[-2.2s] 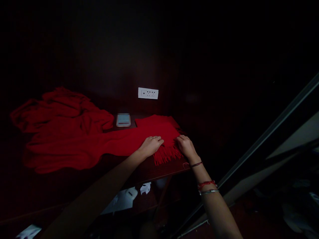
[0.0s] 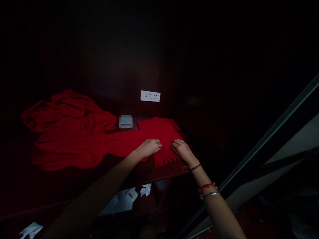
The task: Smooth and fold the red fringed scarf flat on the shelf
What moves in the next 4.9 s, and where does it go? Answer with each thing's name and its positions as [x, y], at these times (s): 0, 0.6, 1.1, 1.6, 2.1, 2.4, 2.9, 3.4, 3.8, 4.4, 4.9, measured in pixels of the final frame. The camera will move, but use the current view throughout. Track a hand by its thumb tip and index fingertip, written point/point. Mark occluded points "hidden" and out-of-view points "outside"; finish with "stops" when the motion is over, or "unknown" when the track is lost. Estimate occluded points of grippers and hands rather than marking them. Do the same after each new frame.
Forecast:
left hand: [160, 149]/[159, 149] [161, 129]/[159, 126] [157, 127]/[157, 129] [160, 146]/[159, 138] [142, 145]/[145, 147] [144, 150]/[145, 150] [136, 145]/[143, 140] [133, 147]/[144, 141] [149, 149]/[153, 148] [147, 150]/[149, 150] [158, 126]/[157, 125]

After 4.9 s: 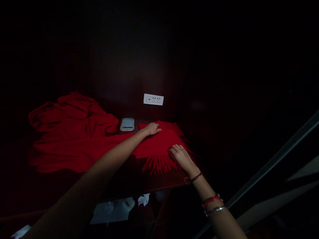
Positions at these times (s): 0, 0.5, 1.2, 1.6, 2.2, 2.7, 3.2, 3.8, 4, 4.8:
left hand: [160, 131]/[159, 129] [156, 132]/[157, 131] [148, 156]/[152, 148] [143, 154]/[144, 154] [141, 154]/[142, 155] [142, 153]/[146, 154] [143, 153]/[146, 154] [127, 149]/[132, 149] [109, 152]/[116, 151] [126, 161]/[132, 155]
right hand: [170, 152]/[170, 153] [170, 152]/[170, 153] [169, 154]/[168, 153] [165, 155]/[164, 152] [164, 153]/[162, 152] [162, 154]/[161, 151] [157, 153]/[158, 154] stops

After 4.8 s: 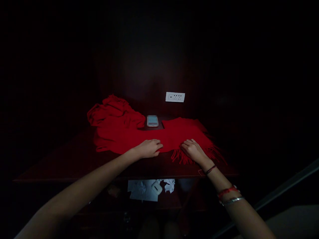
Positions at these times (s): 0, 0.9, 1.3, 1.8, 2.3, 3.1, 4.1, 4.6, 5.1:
left hand: [157, 151]/[161, 147] [163, 146]/[163, 147] [162, 149]/[161, 148] [161, 150]/[160, 150] [160, 150]/[159, 151] [185, 126]/[181, 125] [184, 128]/[184, 126] [183, 128]/[183, 125] [181, 144]/[183, 135]
right hand: [182, 148]/[182, 148] [172, 147]/[172, 147] [172, 148]/[174, 150] [175, 148]/[176, 149] [196, 148]/[194, 148] stops

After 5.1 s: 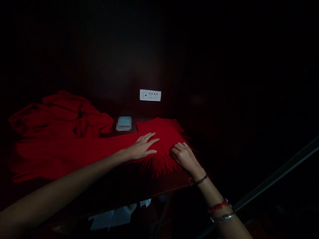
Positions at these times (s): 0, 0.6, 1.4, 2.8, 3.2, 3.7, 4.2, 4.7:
red fringed scarf: [116, 146] [112, 146] [109, 147] [113, 148] [108, 149] [109, 147] stops
left hand: [155, 150]/[158, 139] [140, 157]/[146, 149] [136, 154]/[134, 142] unknown
right hand: [172, 152]/[172, 153] [173, 143]/[171, 139] [164, 133]/[167, 128] [178, 146]/[181, 139] [145, 149]/[146, 140] [140, 153]/[138, 148] [131, 167]/[129, 159] [130, 162]/[134, 162]

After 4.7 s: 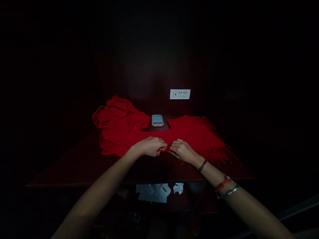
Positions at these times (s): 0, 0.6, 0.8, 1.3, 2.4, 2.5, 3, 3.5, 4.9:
left hand: [158, 151]/[161, 151] [156, 153]/[154, 153] [155, 153]/[154, 153] [157, 153]/[155, 153] [149, 154]/[147, 154] [149, 153]/[147, 154] [150, 153]/[148, 153] [150, 154]/[148, 153] [147, 152]/[145, 152]
right hand: [169, 151]/[172, 152] [166, 152]/[168, 154] [166, 152]/[169, 154] [162, 154]/[164, 154] [160, 155]/[161, 154] [158, 154]/[160, 154] [156, 155]/[159, 154] [157, 153]/[159, 154] [152, 153]/[153, 154]

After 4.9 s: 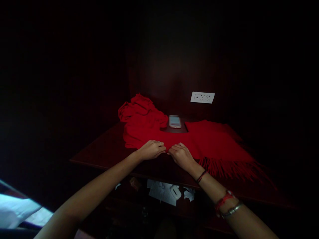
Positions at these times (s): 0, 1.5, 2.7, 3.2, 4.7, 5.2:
right hand: [169, 153]/[170, 155] [169, 152]/[169, 153] [166, 153]/[166, 153] [169, 152]/[171, 153] [171, 156]/[172, 155] [208, 154]/[208, 156]

